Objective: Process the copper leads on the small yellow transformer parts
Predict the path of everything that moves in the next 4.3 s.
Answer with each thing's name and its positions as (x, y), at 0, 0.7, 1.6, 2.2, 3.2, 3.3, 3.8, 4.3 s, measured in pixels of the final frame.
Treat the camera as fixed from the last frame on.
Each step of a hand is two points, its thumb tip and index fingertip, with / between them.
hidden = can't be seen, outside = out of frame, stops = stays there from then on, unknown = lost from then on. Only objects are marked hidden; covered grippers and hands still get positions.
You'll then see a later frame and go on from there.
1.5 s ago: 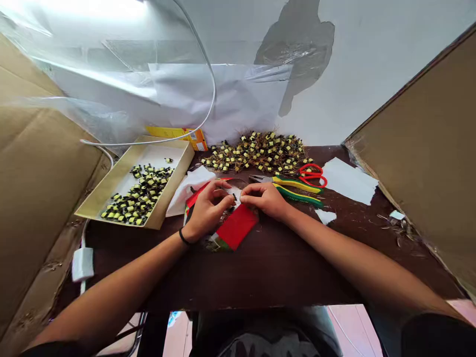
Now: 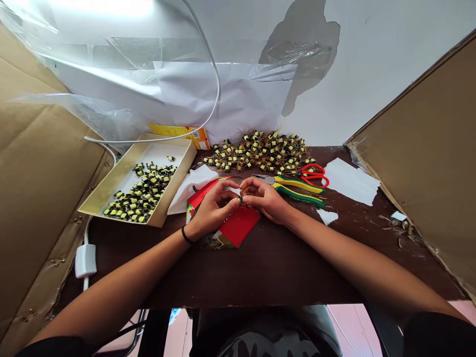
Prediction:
left hand: (244, 201)/(239, 190) (245, 205)/(239, 192) (238, 194)/(232, 189) (239, 195)/(239, 193) (241, 197)/(242, 195) (241, 198)/(242, 196) (242, 203)/(246, 200) (240, 197)/(241, 194)
right hand: (241, 200)/(242, 190) (241, 205)/(243, 195) (247, 187)/(249, 191) (241, 197)/(244, 203) (242, 194)/(244, 199) (243, 195)/(245, 200) (243, 196)/(246, 200) (247, 182)/(242, 189)

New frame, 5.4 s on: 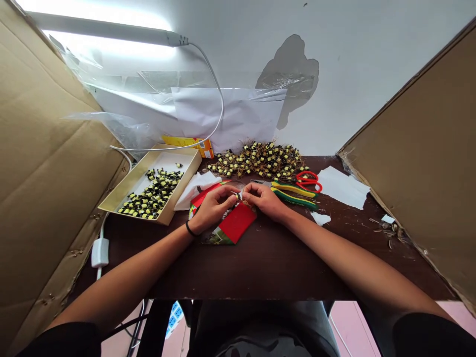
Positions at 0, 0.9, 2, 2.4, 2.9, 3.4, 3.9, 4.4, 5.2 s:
right hand: (240, 194)/(245, 198) (238, 201)/(242, 204) (237, 203)/(240, 208) (237, 204)/(239, 204) (237, 203)/(239, 204) (239, 202)/(236, 201) stops

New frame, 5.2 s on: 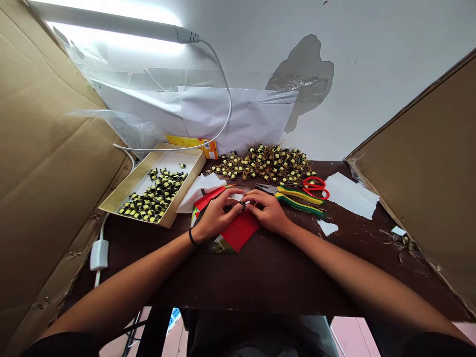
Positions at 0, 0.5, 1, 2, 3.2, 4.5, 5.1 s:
right hand: (245, 205)/(239, 206) (243, 205)/(238, 203) (247, 197)/(246, 202) (243, 201)/(248, 205) (246, 202)/(249, 206) (243, 206)/(246, 210) (245, 205)/(246, 208)

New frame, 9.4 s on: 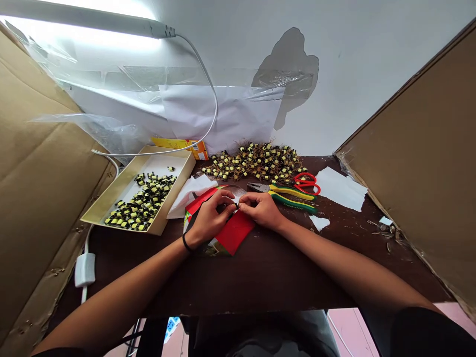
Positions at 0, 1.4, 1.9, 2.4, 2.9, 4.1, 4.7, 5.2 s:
small yellow and black transformer: (236, 206) (229, 199) (229, 200) (225, 193) stops
left hand: (236, 207)/(234, 200) (231, 198)/(228, 189) (233, 200)/(229, 189) (226, 192)/(227, 191) (226, 190)/(226, 192) (226, 192)/(225, 195) stops

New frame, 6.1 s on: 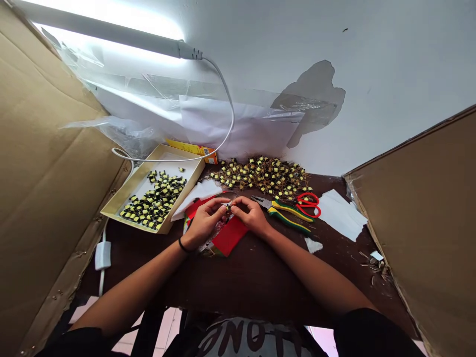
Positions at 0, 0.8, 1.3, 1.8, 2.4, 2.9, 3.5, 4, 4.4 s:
left hand: (229, 207)/(230, 202) (231, 208)/(230, 207) (230, 211)/(226, 213) (223, 207)/(221, 207) (226, 208)/(222, 209) (225, 207)/(224, 205) (227, 208)/(225, 204) (227, 209)/(223, 208) (227, 210)/(223, 208)
right hand: (230, 207)/(232, 210) (231, 203)/(235, 213) (231, 209)/(235, 217) (244, 199)/(244, 207) (226, 212)/(227, 206) (225, 214)/(225, 206) (226, 213)/(229, 206) (228, 214)/(229, 214) (229, 213)/(232, 214)

